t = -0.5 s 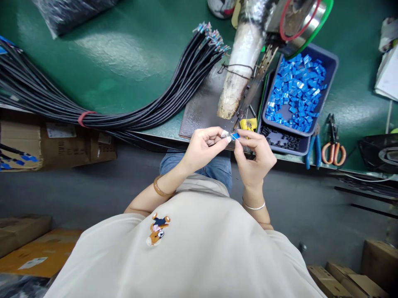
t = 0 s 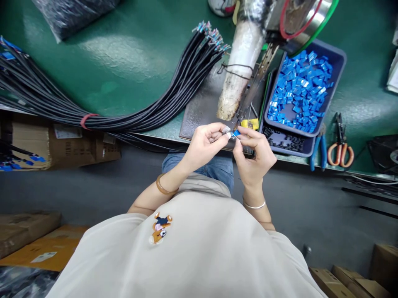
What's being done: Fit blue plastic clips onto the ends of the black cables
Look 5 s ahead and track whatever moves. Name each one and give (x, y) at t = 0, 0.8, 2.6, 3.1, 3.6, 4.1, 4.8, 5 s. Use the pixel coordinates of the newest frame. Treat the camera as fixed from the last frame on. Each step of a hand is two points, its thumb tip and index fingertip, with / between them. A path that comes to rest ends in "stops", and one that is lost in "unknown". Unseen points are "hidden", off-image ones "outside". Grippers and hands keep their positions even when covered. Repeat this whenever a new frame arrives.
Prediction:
black cable: hidden hidden (144, 68) (210, 167) (212, 149) (215, 150) (214, 145) (214, 146)
thin solder wire: hidden hidden (288, 109) (282, 117) (235, 143) (235, 140) stops
left hand: (232, 135)/(228, 140) (236, 137)/(228, 141) (156, 90)/(153, 95) (211, 180)/(223, 170) (232, 148)/(227, 148) (231, 145)/(225, 147) (232, 146)/(231, 145) (232, 149)/(230, 147)
right hand: (237, 142)/(238, 145) (236, 143)/(236, 143) (290, 144)/(295, 145) (299, 141)/(306, 140) (239, 148)/(239, 144) (233, 148)/(231, 149) (241, 143)/(237, 141) (239, 143)/(236, 142)

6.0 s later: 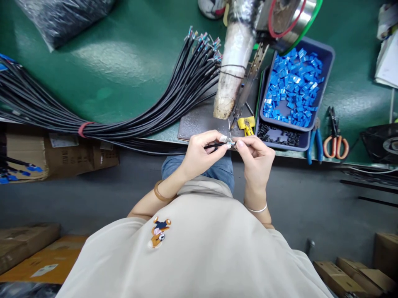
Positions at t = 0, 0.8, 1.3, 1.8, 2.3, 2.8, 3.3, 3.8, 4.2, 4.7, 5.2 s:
black cable: (214, 146) (214, 150) (217, 174) (200, 140) (208, 142) (215, 143) (215, 148) (212, 150) (212, 151) (213, 151) (212, 147)
thin solder wire: (231, 137) (232, 139) (258, 153) hidden hidden hidden hidden hidden hidden hidden hidden
left hand: (229, 146)/(226, 147) (227, 151)/(225, 150) (226, 178)/(225, 183) (215, 143)/(209, 141) (227, 144)/(221, 144) (232, 148)/(226, 144) (231, 149)/(227, 149) (228, 149)/(225, 148) stops
right hand: (237, 141)/(234, 141) (235, 145)/(233, 141) (268, 158)/(271, 148) (297, 108)/(300, 107) (287, 106)/(291, 109) (237, 143)/(236, 143) (231, 146)/(232, 145) (231, 147)/(231, 146) (230, 148)/(231, 147) (230, 147)/(231, 147) (236, 147)/(234, 144)

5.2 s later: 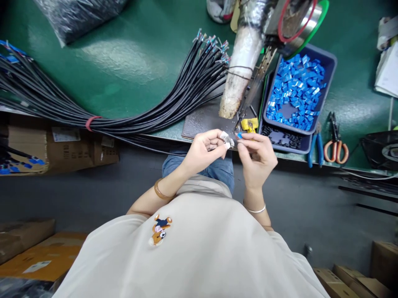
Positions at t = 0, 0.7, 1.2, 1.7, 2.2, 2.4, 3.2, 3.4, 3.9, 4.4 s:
black cable: (216, 146) (216, 144) (216, 138) (217, 136) (217, 136) (216, 135) (216, 134) (216, 136) (217, 138) (217, 144)
left hand: (232, 146)/(227, 147) (231, 147)/(227, 148) (232, 140)/(231, 141) (235, 135)/(232, 137) (233, 132)/(231, 135) (233, 134)/(229, 136) (231, 134)/(227, 138) (231, 134)/(228, 138) (230, 136)/(227, 141) (234, 143)/(230, 143)

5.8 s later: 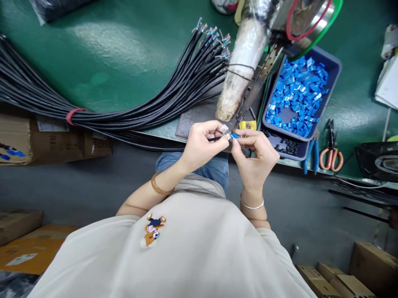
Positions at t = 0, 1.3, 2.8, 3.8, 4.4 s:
black cable: (214, 139) (213, 140) (213, 141) (209, 151) (211, 149)
blue plastic clip: (235, 136) (235, 137) (235, 141) (231, 149) (234, 147)
left hand: (228, 138)/(228, 139) (229, 140)/(225, 141) (231, 142)/(226, 147) (225, 153)/(220, 158) (227, 149)/(220, 155)
right hand: (235, 141)/(236, 145) (235, 144)/(234, 147) (236, 148)/(236, 150) (236, 155)/(232, 145) (237, 155)/(235, 142)

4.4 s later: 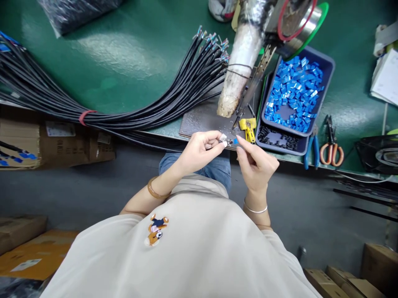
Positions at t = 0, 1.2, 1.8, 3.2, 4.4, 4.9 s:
black cable: (213, 145) (209, 146) (214, 140) (214, 133) (212, 140) (215, 134)
blue plastic clip: (236, 142) (233, 141) (233, 134) (236, 130) (234, 133) (237, 128)
thin solder wire: hidden (254, 140) (237, 139) (236, 135) stops
left hand: (229, 144)/(222, 150) (227, 145)/(224, 148) (228, 138)/(226, 142) (229, 133)/(226, 139) (230, 134)/(224, 141) (233, 131)/(227, 137)
right hand: (239, 150)/(236, 137) (271, 150)/(271, 147) (236, 145)/(237, 146) (237, 141)/(238, 141) stops

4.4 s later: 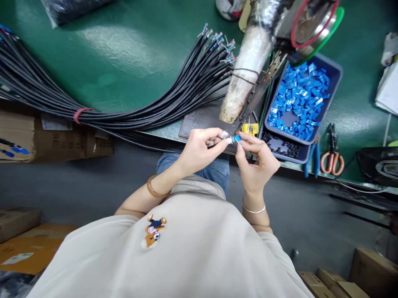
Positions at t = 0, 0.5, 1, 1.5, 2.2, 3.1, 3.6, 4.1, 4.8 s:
black cable: (213, 145) (216, 139) (216, 145) (214, 151) (217, 143) (217, 151) (208, 164) hidden hidden
black cable: hidden hidden hidden hidden hidden hidden hidden (172, 108) (200, 175)
blue plastic clip: (236, 139) (239, 135) (237, 140) (241, 145) (238, 139) (239, 153) (229, 179) hidden hidden
thin solder wire: (238, 143) (237, 140) (239, 145) (236, 146) (237, 144) (244, 146) (263, 152) (271, 130) (279, 107)
left hand: (232, 141)/(225, 147) (235, 137)/(229, 143) (231, 141)/(227, 148) (230, 151)/(231, 153) (232, 140)/(226, 146) (235, 155)/(229, 160) (217, 167)/(221, 165) (184, 106)/(179, 103) (204, 186)/(210, 180)
right hand: (238, 148)/(239, 148) (238, 146)/(239, 148) (238, 150)/(239, 152) (235, 153)/(234, 152) (237, 149)/(238, 149) (245, 153)/(248, 155) (297, 157)/(293, 157) unknown

